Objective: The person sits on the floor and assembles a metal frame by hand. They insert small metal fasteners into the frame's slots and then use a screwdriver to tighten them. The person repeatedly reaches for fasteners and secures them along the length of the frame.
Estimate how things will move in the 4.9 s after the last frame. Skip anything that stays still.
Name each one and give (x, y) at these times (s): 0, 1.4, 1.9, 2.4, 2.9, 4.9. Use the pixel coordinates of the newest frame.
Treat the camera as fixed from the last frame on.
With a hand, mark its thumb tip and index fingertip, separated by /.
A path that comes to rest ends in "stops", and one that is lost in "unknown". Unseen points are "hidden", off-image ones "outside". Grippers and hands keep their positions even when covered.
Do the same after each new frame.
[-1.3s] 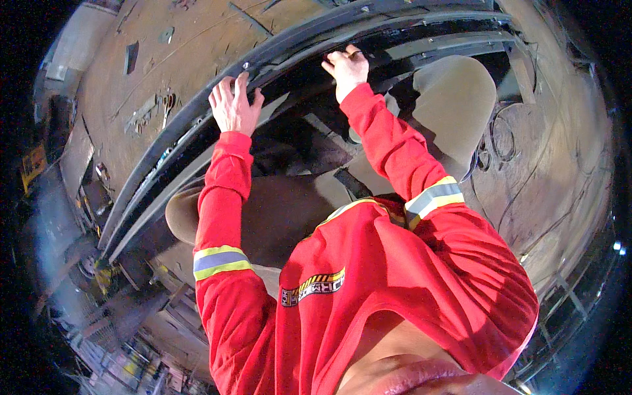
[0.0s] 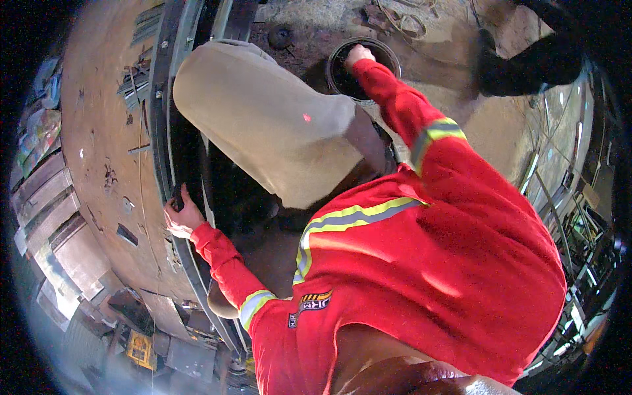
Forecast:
left hand: (184, 185)/(175, 202) (188, 190)/(182, 206) (194, 182)/(188, 197) (194, 183)/(187, 198) (187, 186)/(181, 202) (185, 188)/(179, 204)
right hand: (350, 62)/(355, 59) (351, 62)/(355, 62) (328, 60)/(332, 61) (335, 62)/(341, 62) (361, 67)/(368, 68) (342, 78)/(348, 81)

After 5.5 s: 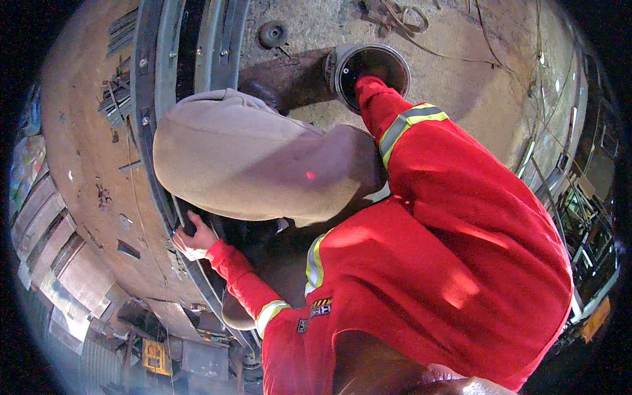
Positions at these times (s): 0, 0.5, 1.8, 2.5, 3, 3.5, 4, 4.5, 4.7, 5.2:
left hand: (188, 209)/(183, 226) (189, 210)/(184, 227) (189, 211)/(184, 226) (189, 211)/(185, 226) (190, 209)/(185, 224) (189, 213)/(185, 221) (193, 215)/(202, 195) (203, 214)/(203, 202) (204, 213)/(202, 201) (207, 220)/(199, 207)
right hand: (359, 77)/(364, 78) (358, 75)/(363, 76) (358, 69)/(363, 70) (357, 70)/(362, 71) (354, 66)/(359, 66) (386, 47)/(385, 52) (206, 206)/(203, 209) (212, 204)/(199, 213) (203, 205)/(190, 209) (207, 214)/(202, 211)

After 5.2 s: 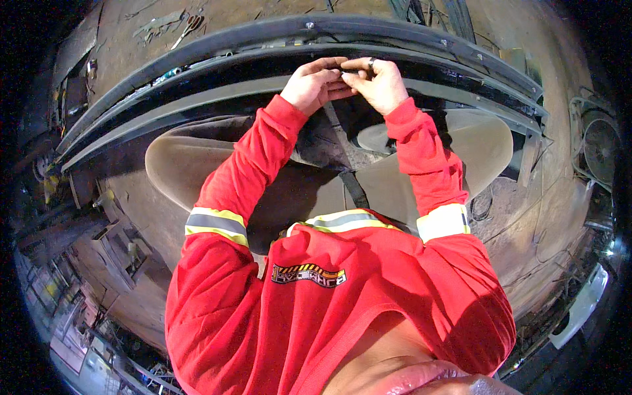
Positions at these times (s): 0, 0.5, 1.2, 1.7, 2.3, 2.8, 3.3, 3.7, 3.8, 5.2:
small metal nut: (342, 72) (341, 66) (319, 64) (314, 59) hidden hidden (323, 67) (323, 69) (323, 63) hidden
left hand: (336, 71)/(347, 63) (309, 75)/(312, 79) (300, 64)/(301, 65) (302, 65)/(302, 65) (300, 64)/(305, 63) (310, 67)/(319, 70) (316, 62)/(321, 65) (314, 67)/(320, 69) (308, 66)/(309, 63) (304, 56)/(310, 42)
right hand: (348, 74)/(345, 67) (346, 65)/(345, 66) (321, 65)/(323, 62) (314, 57)/(320, 58) (324, 62)/(330, 58) (306, 91)/(301, 81) (324, 73)/(324, 63) (323, 71)/(328, 66) (322, 66)/(327, 63) (325, 64)/(322, 58)

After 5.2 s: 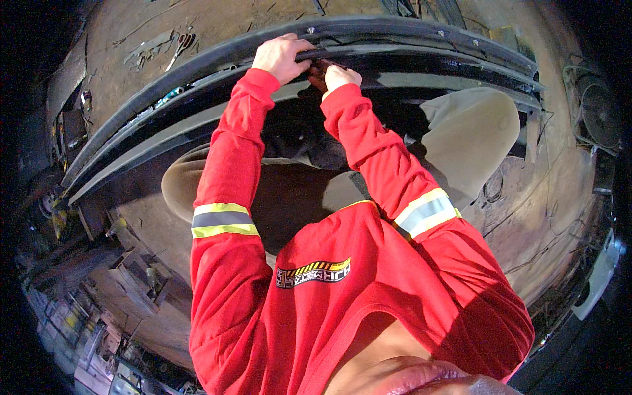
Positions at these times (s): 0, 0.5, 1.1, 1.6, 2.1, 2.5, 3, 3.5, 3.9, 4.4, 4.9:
right hand: (327, 67)/(323, 62) (327, 66)/(319, 63) (329, 64)/(320, 63) (321, 72)/(317, 66) (319, 76)/(318, 70) (318, 75)/(318, 70) (319, 64)/(324, 71) (321, 62)/(317, 64) (332, 67)/(325, 74) (349, 127)/(353, 124) (353, 134)/(355, 132)

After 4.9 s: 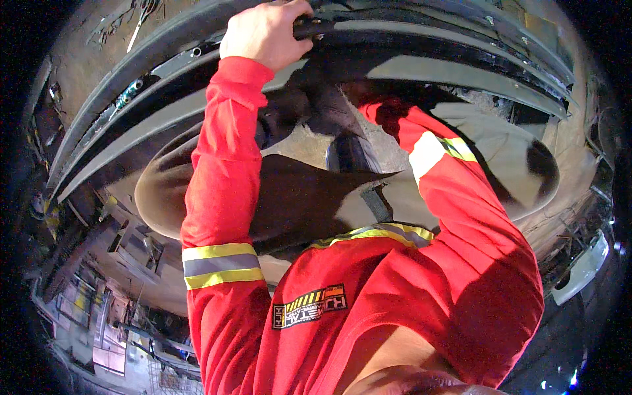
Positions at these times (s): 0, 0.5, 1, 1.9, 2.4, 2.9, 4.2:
left hand: (307, 37)/(308, 12) (296, 31)/(292, 8) (293, 29)/(286, 7) (284, 14)/outside outside (383, 21)/(412, 18) outside
right hand: (352, 99)/(354, 95) (444, 79)/(445, 75) (469, 39)/(474, 37) (466, 37)/(475, 35) (482, 51)/(493, 47) (402, 64)/(400, 52) (473, 44)/(480, 46)

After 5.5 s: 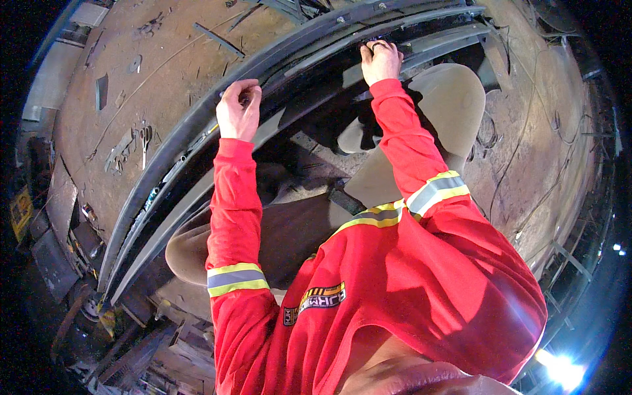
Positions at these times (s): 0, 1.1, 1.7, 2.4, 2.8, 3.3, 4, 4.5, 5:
left hand: (256, 87)/(254, 82) (342, 53)/(340, 33) stops

